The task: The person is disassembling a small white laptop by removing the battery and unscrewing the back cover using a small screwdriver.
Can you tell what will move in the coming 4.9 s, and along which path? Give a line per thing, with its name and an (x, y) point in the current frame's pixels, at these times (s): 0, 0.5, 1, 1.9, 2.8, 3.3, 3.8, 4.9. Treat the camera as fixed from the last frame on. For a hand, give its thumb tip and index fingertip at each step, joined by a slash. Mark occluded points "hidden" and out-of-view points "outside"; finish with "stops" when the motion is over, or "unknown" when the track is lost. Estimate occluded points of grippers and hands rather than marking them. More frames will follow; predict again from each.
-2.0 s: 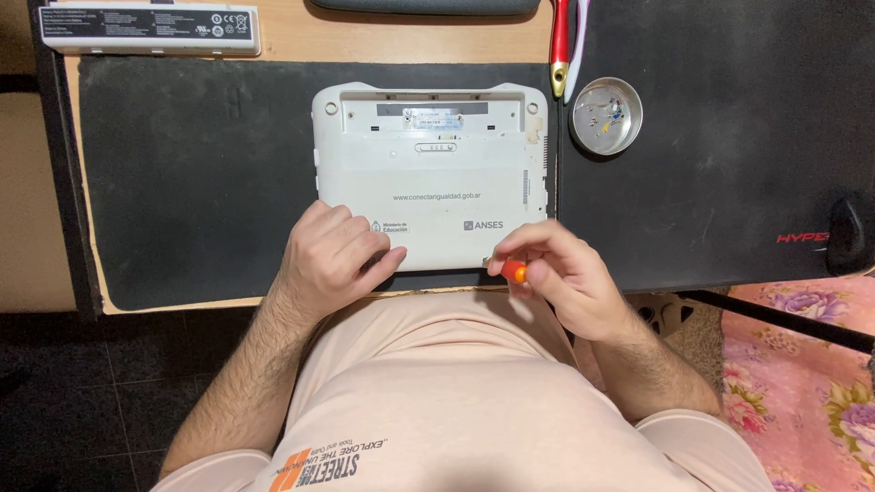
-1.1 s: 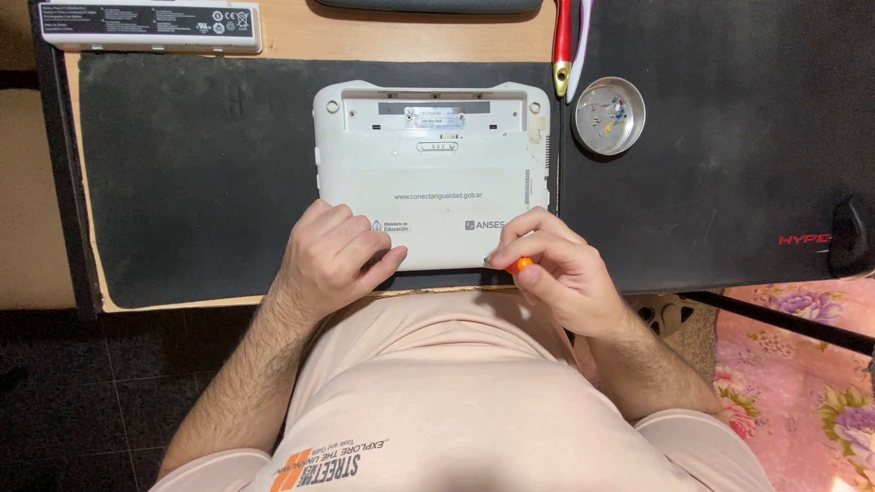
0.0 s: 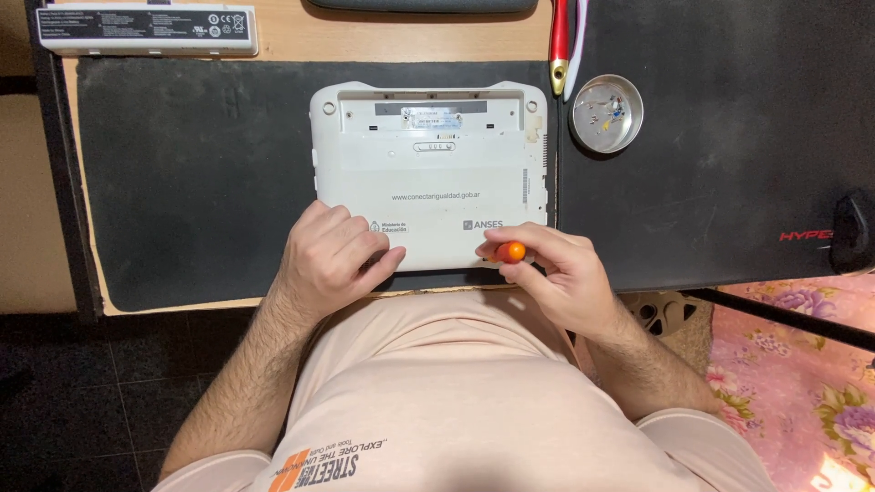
orange-red screwdriver: (509, 251) (562, 224) (688, 152) (429, 259) (407, 268) (392, 274) (394, 293) (394, 284)
left hand: (404, 245)/(381, 250) (403, 244)/(382, 248) (405, 246)/(383, 248) (406, 281)/(388, 224) (404, 268)/(395, 221) (408, 274)/(395, 222) stops
right hand: (499, 262)/(487, 234) (598, 219)/(579, 197) (664, 137)/(661, 130) (432, 262)/(423, 242) (384, 288)/(370, 271) (388, 304)/(364, 292) (380, 310)/(385, 290) (384, 308)/(376, 272)

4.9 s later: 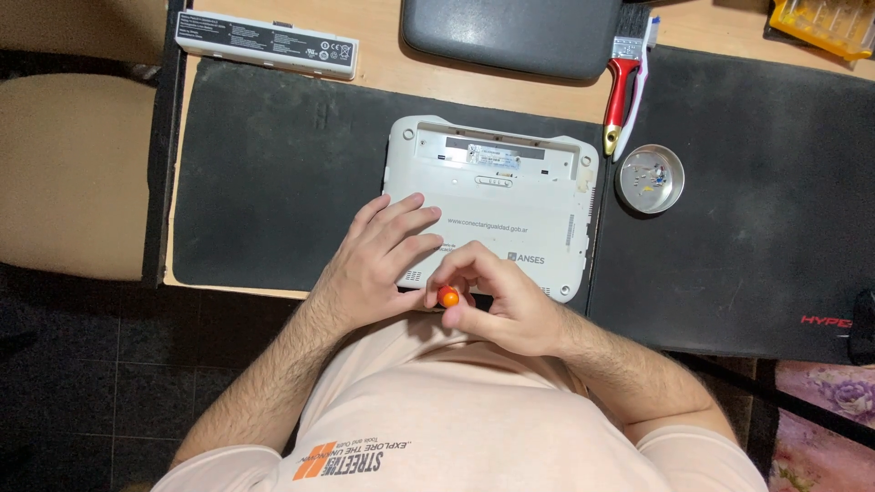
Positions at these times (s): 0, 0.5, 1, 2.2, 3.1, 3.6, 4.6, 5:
orange-red screwdriver: (447, 295) (447, 299) (444, 297) (442, 303) (471, 267) (459, 277) (438, 307) (441, 306)
right hand: (435, 315)/(431, 281) (430, 316)/(429, 295) (439, 297)/(416, 299) (429, 332)/(428, 283) (457, 276)/(454, 255) (442, 285)/(447, 265) (438, 318)/(415, 285) (436, 332)/(425, 288)

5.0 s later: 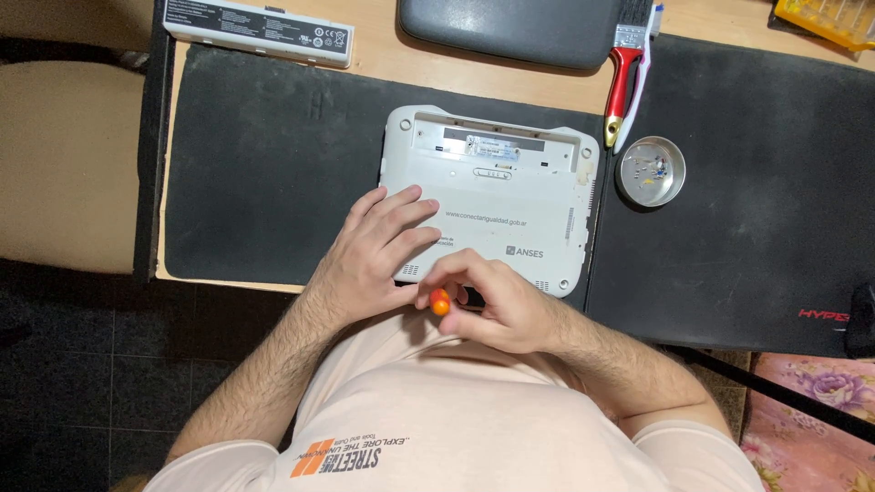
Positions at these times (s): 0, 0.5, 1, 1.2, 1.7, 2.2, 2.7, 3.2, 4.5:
orange-red screwdriver: (439, 301) (463, 265) (454, 276) (451, 276) (446, 272) (449, 290) (439, 296) (447, 277) (740, 195)
right hand: (434, 327)/(422, 282) (450, 275)/(441, 250) (441, 286)/(431, 264) (436, 287)/(429, 266) (444, 281)/(430, 254) (440, 303)/(435, 280) (431, 306)/(419, 294) (434, 285)/(427, 268) (720, 179)/(721, 180)

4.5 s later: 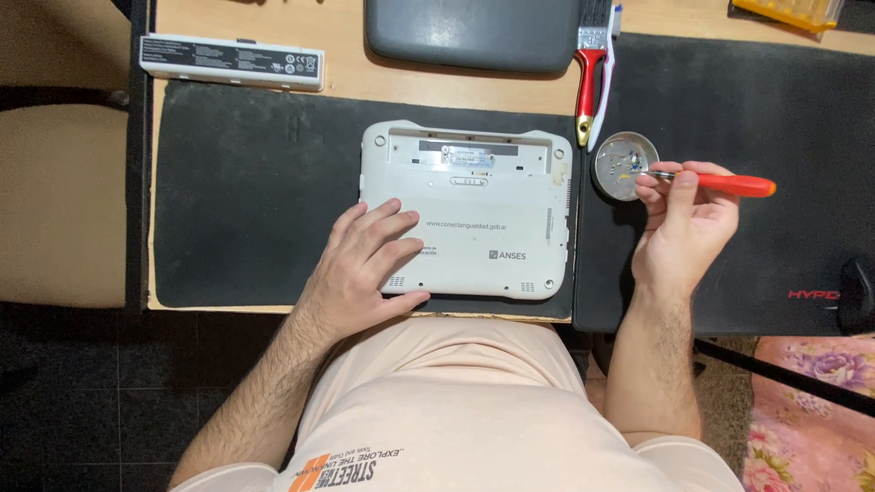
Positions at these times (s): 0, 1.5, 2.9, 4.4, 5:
orange-red screwdriver: (711, 182) (417, 255) hidden (369, 278) (360, 269)
left hand: (429, 292)/(418, 245) (400, 299)/(387, 240) (404, 298)/(388, 243) (399, 294)/(381, 254) (399, 295)/(376, 257)
right hand: (689, 167)/(692, 168) (405, 265)/(404, 232) (370, 289)/(345, 288) (352, 298)/(354, 279) (355, 263)/(336, 272)

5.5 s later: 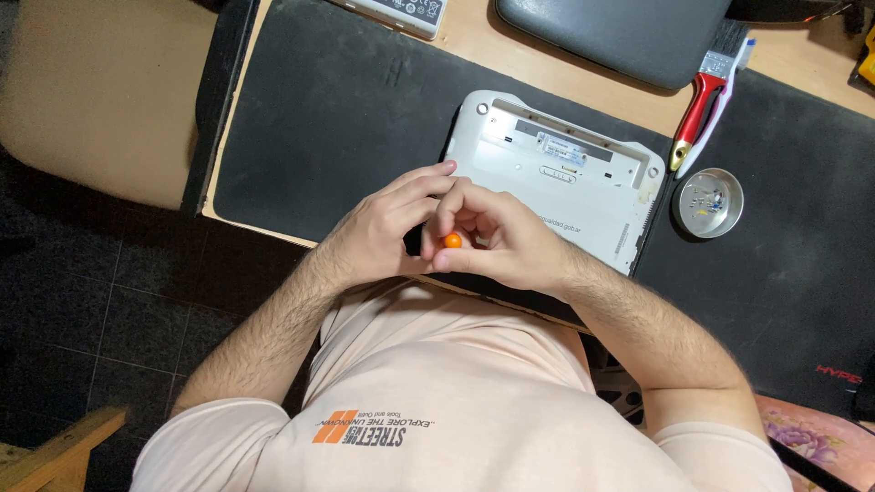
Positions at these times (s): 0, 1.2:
right hand: (422, 266)/(433, 236) (433, 233)/(410, 244)

